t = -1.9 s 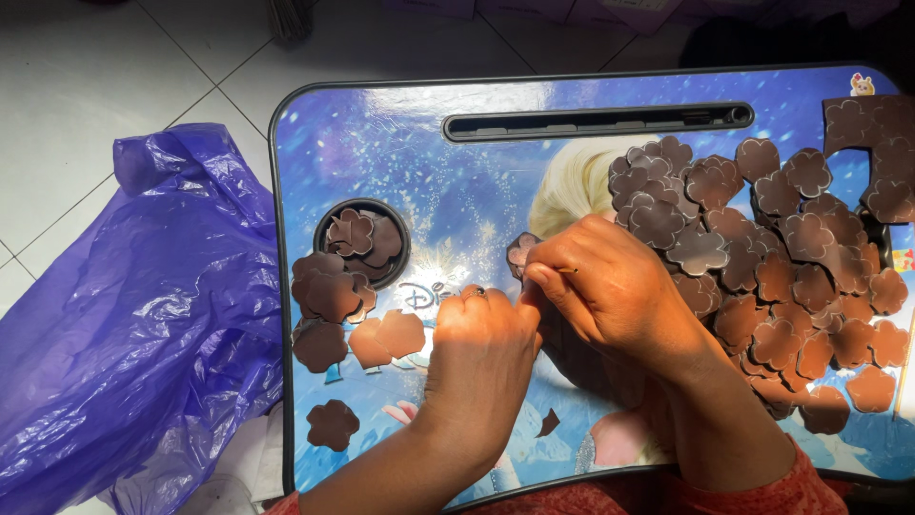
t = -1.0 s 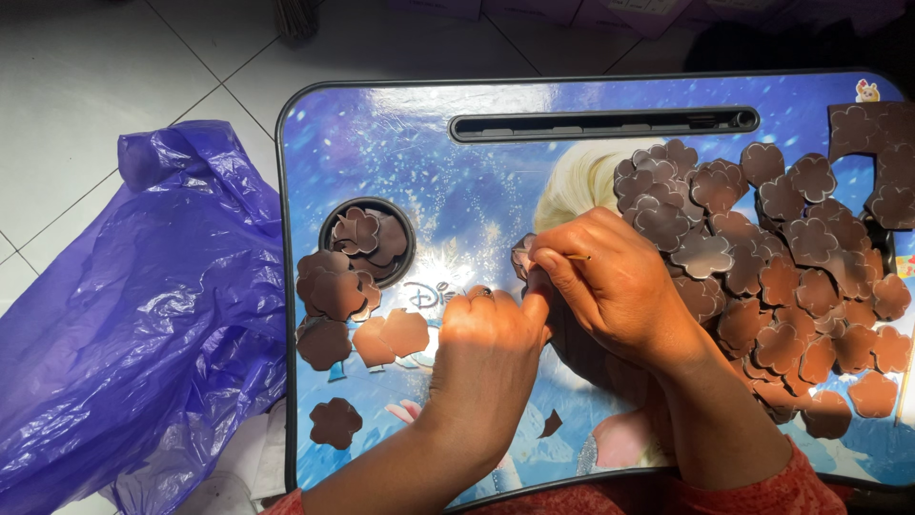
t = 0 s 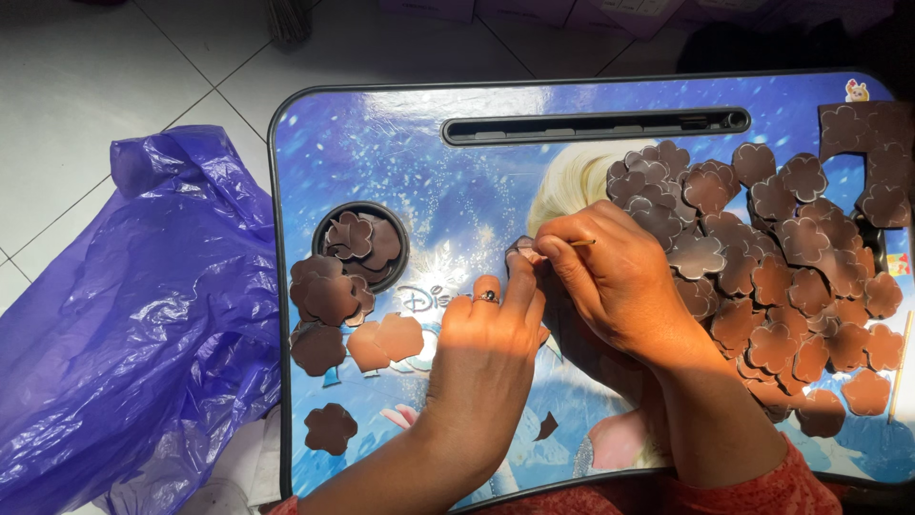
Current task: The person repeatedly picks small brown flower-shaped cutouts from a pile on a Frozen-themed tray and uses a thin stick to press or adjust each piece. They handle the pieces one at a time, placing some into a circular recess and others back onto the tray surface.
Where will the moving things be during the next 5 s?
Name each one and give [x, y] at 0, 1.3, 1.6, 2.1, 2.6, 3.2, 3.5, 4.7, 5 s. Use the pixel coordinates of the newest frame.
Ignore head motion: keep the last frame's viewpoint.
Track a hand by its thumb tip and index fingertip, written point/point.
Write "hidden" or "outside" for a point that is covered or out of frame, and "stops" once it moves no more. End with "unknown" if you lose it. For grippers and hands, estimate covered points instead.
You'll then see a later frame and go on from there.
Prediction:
thin stick: [569, 245] [577, 239] [579, 238] [577, 244] [590, 236] [578, 248] [586, 239] [566, 261] [571, 259]
left hand: [538, 332]/[517, 275] [534, 333]/[524, 264] [533, 335]/[523, 264] [533, 332]/[527, 257] [537, 325]/[532, 246] [535, 324]/[533, 247] [534, 323]/[532, 247] [512, 282]/[524, 264] [510, 281]/[525, 266]
right hand: [545, 246]/[546, 241] [554, 238]/[556, 235] [556, 233]/[558, 233] [554, 241]/[559, 244] [568, 234]/[573, 237] [556, 246]/[563, 251] [565, 238]/[572, 243] [547, 261]/[550, 262] [552, 262]/[557, 264]

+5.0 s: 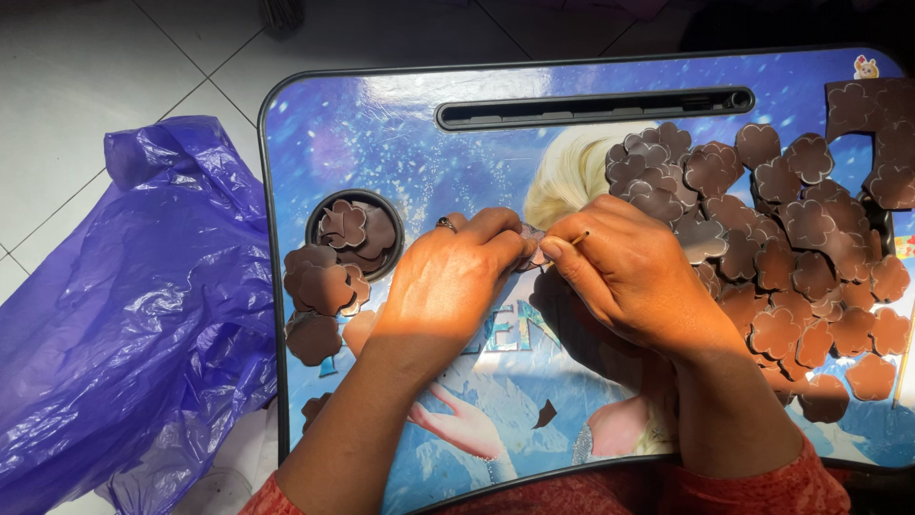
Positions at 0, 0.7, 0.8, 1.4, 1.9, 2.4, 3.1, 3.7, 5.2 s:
thin stick: [569, 245] [562, 251] [562, 252] [568, 251] [563, 252] [558, 259] [624, 217] [567, 205] [567, 227]
small brown flower template: [529, 245] [526, 242] [526, 243] [522, 245] [523, 245] [523, 246] [535, 247] [470, 191] [530, 249]
dark brown rough cutout: hidden hidden hidden [518, 248] [518, 248] [519, 249] [508, 235] [497, 221] hidden
left hand: [507, 268]/[522, 253] [506, 271]/[521, 248] [508, 270]/[522, 246] [510, 329]/[511, 314] [511, 334]/[512, 319] [507, 327]/[505, 323] [537, 263]/[522, 244] [463, 187]/[451, 163] [379, 240]/[359, 208]
right hand: [549, 248]/[555, 251] [538, 253]/[542, 253] [536, 258]/[540, 254] [541, 247]/[546, 253] [533, 250]/[535, 253] [531, 261]/[532, 261] [624, 189]/[602, 204] [551, 221]/[555, 202] [544, 238]/[545, 233]

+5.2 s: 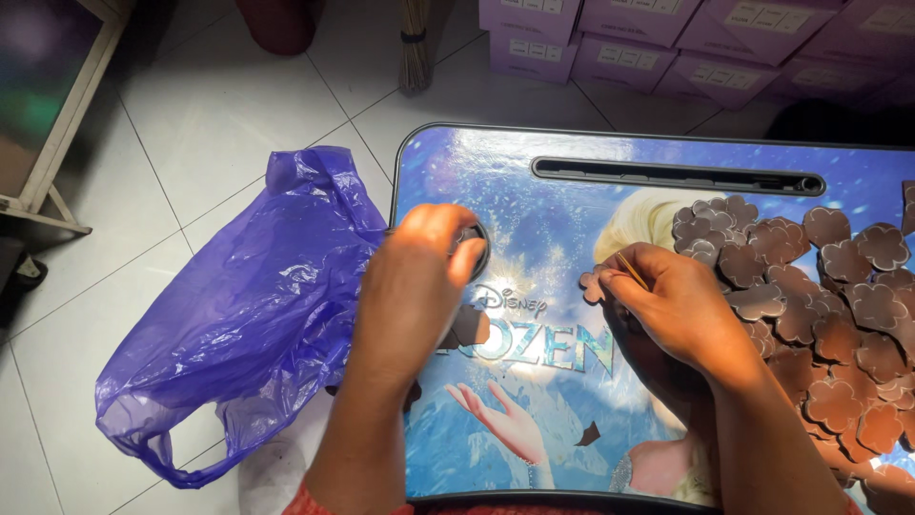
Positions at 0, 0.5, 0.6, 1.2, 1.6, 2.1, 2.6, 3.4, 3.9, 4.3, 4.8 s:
thin stick: [631, 270] [625, 271] [628, 268] [648, 246] [662, 251] [636, 258] [634, 262] [629, 263] [641, 265] stops
small brown flower template: [595, 285] [591, 283] [591, 283] [606, 253] [609, 250] [586, 270] stops
dark brown rough cutout: hidden [436, 275] [450, 272] [581, 267] [582, 269] [580, 268] [579, 268] [580, 268] [588, 269] stops
left hand: [477, 249]/[466, 223] [431, 287]/[418, 264] [463, 277]/[450, 256] [576, 291]/[570, 247] [583, 296]/[566, 254] [585, 295]/[578, 252] [560, 271]/[559, 259] [569, 277]/[559, 269] [569, 278]/[557, 270] [569, 277]/[558, 269] [572, 279]/[565, 265]
right hand: [608, 276]/[609, 274] [605, 274]/[604, 273] [609, 272]/[604, 272] [626, 247]/[615, 230] [626, 251]/[624, 239] [603, 265]/[604, 258] [599, 265]/[605, 254] [599, 264]/[605, 253] [614, 270]/[611, 255] stops

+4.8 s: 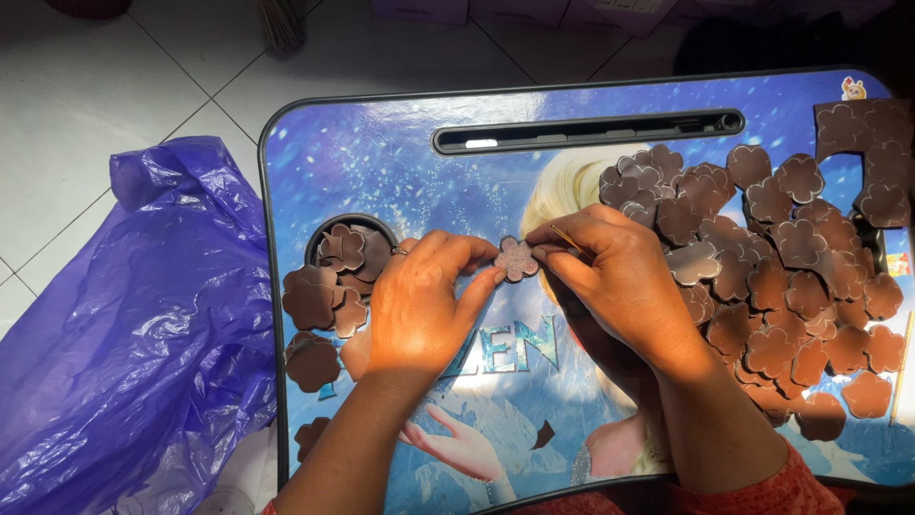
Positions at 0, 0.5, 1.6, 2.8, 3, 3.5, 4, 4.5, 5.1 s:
thin stick: [570, 242] [568, 241] hidden [548, 281] [550, 271] [554, 260] [555, 252] [563, 235] [568, 240]
left hand: [500, 273]/[491, 258] [500, 271]/[490, 258] [500, 293]/[514, 260] [506, 327]/[502, 326] [504, 326]/[507, 307] [506, 332]/[507, 320] [508, 320]/[508, 279] [510, 319]/[513, 264] [503, 319]/[512, 253]
right hand: [548, 253]/[537, 232] [548, 253]/[537, 232] [557, 233]/[552, 226] [519, 277]/[524, 274] [527, 270]/[531, 269] [524, 255]/[524, 258] [530, 247]/[534, 249] [540, 228]/[540, 235] [548, 232]/[549, 238]

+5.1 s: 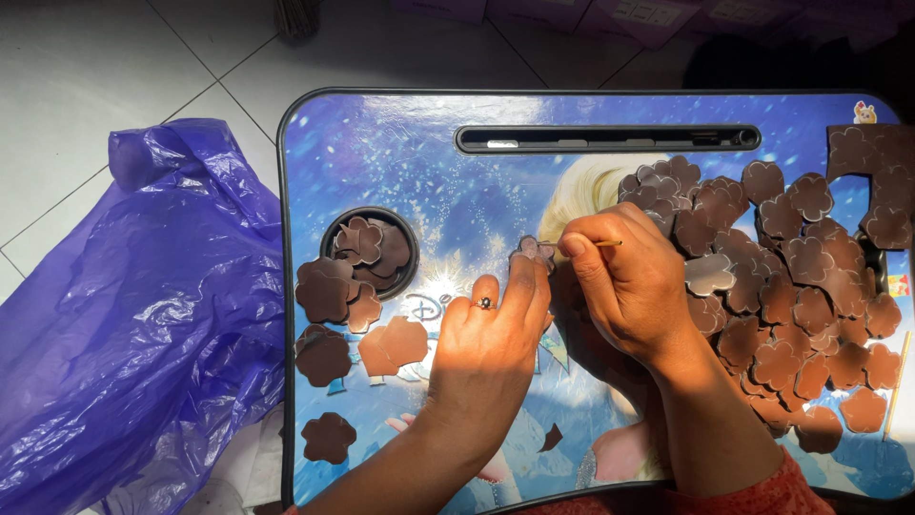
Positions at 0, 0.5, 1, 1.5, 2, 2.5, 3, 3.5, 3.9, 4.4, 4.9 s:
thin stick: [589, 245] [582, 239] [583, 238] [592, 237] [594, 241] [597, 241] [591, 253] [582, 264] [591, 253] [583, 263] [585, 269]
left hand: [516, 321]/[530, 255] [528, 319]/[529, 274] [552, 319]/[537, 246] [544, 310]/[538, 241] [541, 311]/[541, 240] [537, 306]/[538, 240] [534, 301]/[541, 240] [514, 296]/[544, 247] [523, 283]/[541, 258] [521, 280]/[527, 267] [520, 286]/[527, 268]
right hand: [569, 236]/[570, 242] [557, 231]/[559, 237] [573, 227]/[571, 237] [585, 226]/[583, 235] [584, 230]/[583, 239] [585, 230]/[587, 239] [579, 243]/[584, 254] [561, 256]/[567, 261] [578, 245]/[585, 254] [560, 259]/[567, 264] [570, 258]/[573, 264]

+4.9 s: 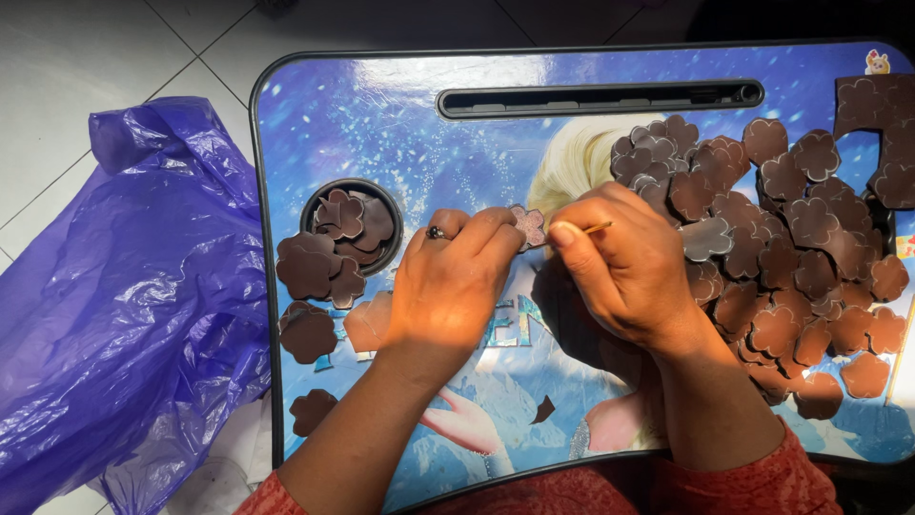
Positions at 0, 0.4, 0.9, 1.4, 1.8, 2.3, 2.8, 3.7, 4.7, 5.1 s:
thin stick: [575, 236] [573, 239] [559, 247] [597, 224] [565, 241] [635, 214] [593, 191] hidden hidden hidden
small brown flower template: [526, 227] [521, 228] [523, 227] [522, 227] [522, 227] [522, 229] [488, 199] [498, 196] [522, 213] [566, 260]
dark brown rough cutout: hidden [518, 231] [520, 230] [521, 228] [521, 230] [519, 231] [519, 231] [521, 231] [693, 211] hidden
left hand: [509, 256]/[515, 237] [535, 305]/[511, 289] [509, 312]/[504, 304] [524, 281]/[515, 240] [508, 246]/[514, 233] [530, 249]/[514, 202] [484, 206]/[460, 199] [484, 206]/[474, 184] [509, 220]/[505, 201] [545, 271]/[552, 249]
right hand: [559, 225]/[562, 232] [541, 236]/[543, 236] [528, 243]/[533, 242] [584, 207]/[578, 221] [542, 235]/[543, 241] [636, 183]/[611, 207] [592, 201]/[575, 188] [531, 256]/[549, 216] [726, 213]/[723, 179] [637, 303]/[660, 248]

